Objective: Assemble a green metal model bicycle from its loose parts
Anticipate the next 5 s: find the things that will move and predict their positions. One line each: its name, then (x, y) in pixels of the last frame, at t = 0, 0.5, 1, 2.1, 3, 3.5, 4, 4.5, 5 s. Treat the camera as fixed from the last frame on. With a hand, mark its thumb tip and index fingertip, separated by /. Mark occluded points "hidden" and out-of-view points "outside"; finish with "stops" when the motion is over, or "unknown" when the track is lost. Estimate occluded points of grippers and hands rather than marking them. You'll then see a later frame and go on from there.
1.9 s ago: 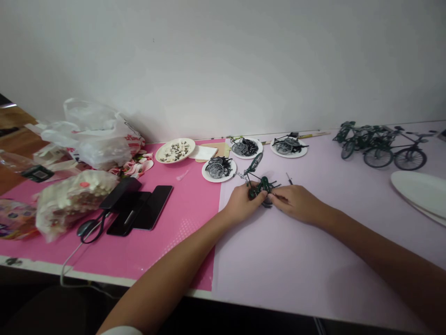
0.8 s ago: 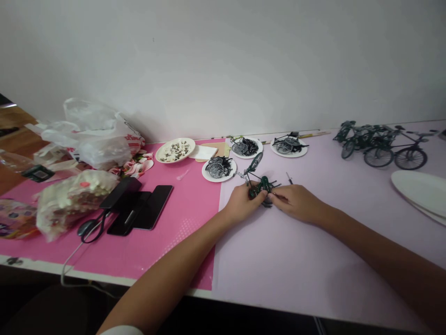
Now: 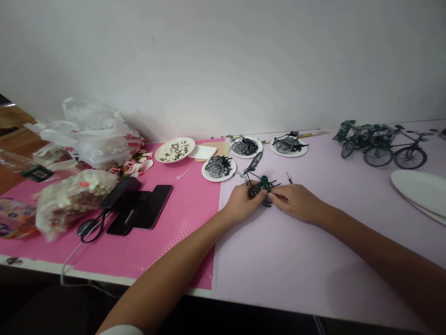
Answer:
left hand: (265, 191)/(267, 192) (266, 191)/(267, 192) (266, 191)/(267, 192) (265, 191)/(266, 191) (266, 191)/(265, 193) (266, 191)/(267, 191) (261, 186)/(261, 183) (271, 196)/(266, 181) (270, 193)/(266, 183)
right hand: (270, 196)/(284, 205) (270, 197)/(284, 205) (270, 196)/(284, 204) (270, 196)/(284, 203) (270, 195)/(283, 201) (271, 192)/(285, 201) (271, 191)/(270, 192) (272, 188)/(282, 199) (271, 192)/(274, 195)

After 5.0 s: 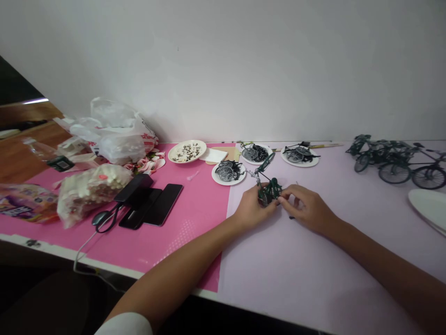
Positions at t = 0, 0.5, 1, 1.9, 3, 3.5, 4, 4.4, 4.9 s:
green metal model bicycle: (267, 184) (269, 184) (268, 184) (268, 184) (271, 183) (272, 182) (277, 180) (278, 180) (274, 182)
left hand: (281, 201)/(276, 190) (279, 203)/(277, 192) (276, 203)/(275, 189) (269, 201)/(270, 196) (269, 201)/(267, 207) (271, 200)/(272, 206) (278, 211)/(287, 197) (276, 200)/(284, 190) (277, 200)/(277, 198)
right hand: (281, 199)/(283, 203) (282, 201)/(285, 204) (281, 199)/(281, 201) (276, 202)/(276, 202) (277, 199)/(281, 203) (277, 197)/(281, 202) (283, 193)/(285, 196) (284, 191)/(287, 192) (281, 194)/(285, 196)

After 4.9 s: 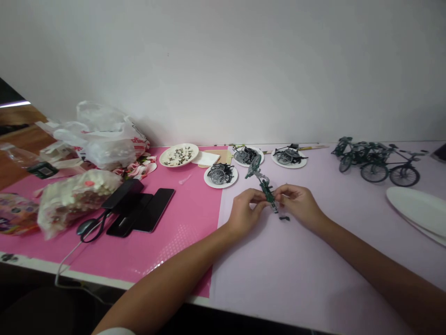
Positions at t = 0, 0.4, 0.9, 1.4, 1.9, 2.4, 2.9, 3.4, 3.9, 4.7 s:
green metal model bicycle: (264, 184) (264, 182) (258, 177) (267, 175) (258, 176) (257, 174) (249, 173) stops
left hand: (268, 202)/(268, 200) (264, 198)/(266, 198) (262, 197)/(263, 194) (259, 191)/(256, 186) (265, 189)/(264, 196) (263, 187)/(260, 192) (255, 183)/(253, 191) stops
right hand: (271, 195)/(276, 198) (270, 193)/(271, 195) (267, 199)/(265, 192) (270, 190)/(266, 189) (267, 194)/(265, 195) (271, 189)/(269, 189) (280, 193)/(274, 191) (284, 187)/(279, 187) (302, 200)/(301, 198) (292, 195)/(291, 191)

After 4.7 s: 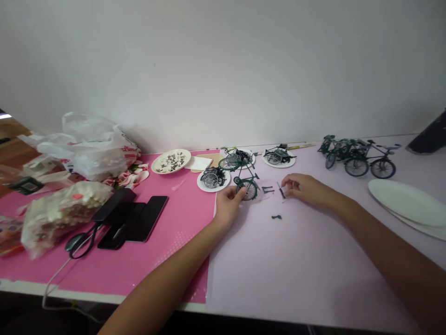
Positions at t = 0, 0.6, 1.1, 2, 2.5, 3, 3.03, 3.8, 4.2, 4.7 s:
green metal model bicycle: (243, 176) (244, 176) (243, 176) (246, 176) (247, 177) (248, 177) (248, 177) (252, 180) stops
left hand: (248, 187)/(246, 193) (249, 187)/(246, 194) (249, 187)/(247, 192) (257, 192)/(249, 201) (257, 193)/(250, 201) (258, 193)/(249, 203) (258, 193)/(248, 203) (262, 196)/(253, 203) (263, 198)/(259, 197) (264, 196)/(258, 201)
right hand: (284, 194)/(283, 190) (281, 196)/(278, 190) (271, 189)/(275, 186) (262, 191)/(269, 186) (262, 192)/(268, 183) (262, 193)/(267, 185) (262, 193)/(267, 185) (261, 194)/(266, 186) stops

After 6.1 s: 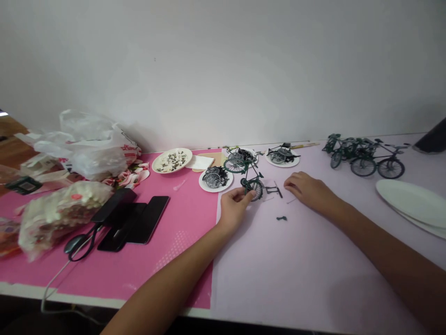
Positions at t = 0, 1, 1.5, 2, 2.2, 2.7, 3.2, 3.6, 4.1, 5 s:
green metal model bicycle: (247, 175) (254, 178) (254, 178) (255, 178) (255, 178) (257, 180) (260, 181) stops
left hand: (258, 191)/(253, 196) (264, 195)/(255, 205) (265, 196)/(257, 204) (265, 196)/(257, 202) (265, 196)/(256, 203) (266, 196)/(257, 207) (269, 199)/(259, 206) (268, 198)/(257, 209) stops
right hand: (286, 185)/(285, 190) (265, 198)/(265, 200) (265, 197)/(266, 201) (266, 199)/(265, 200) (267, 199)/(263, 199) (267, 200)/(267, 205) (268, 198)/(270, 203) (266, 201)/(272, 208) stops

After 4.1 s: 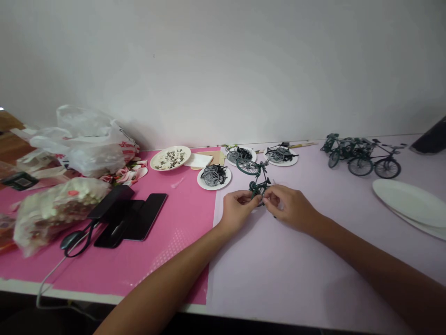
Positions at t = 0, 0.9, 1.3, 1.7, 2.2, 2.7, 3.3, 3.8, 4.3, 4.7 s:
right hand: (265, 200)/(268, 203) (265, 200)/(271, 205) (265, 202)/(269, 205) (265, 201)/(272, 206) (265, 200)/(274, 208) stops

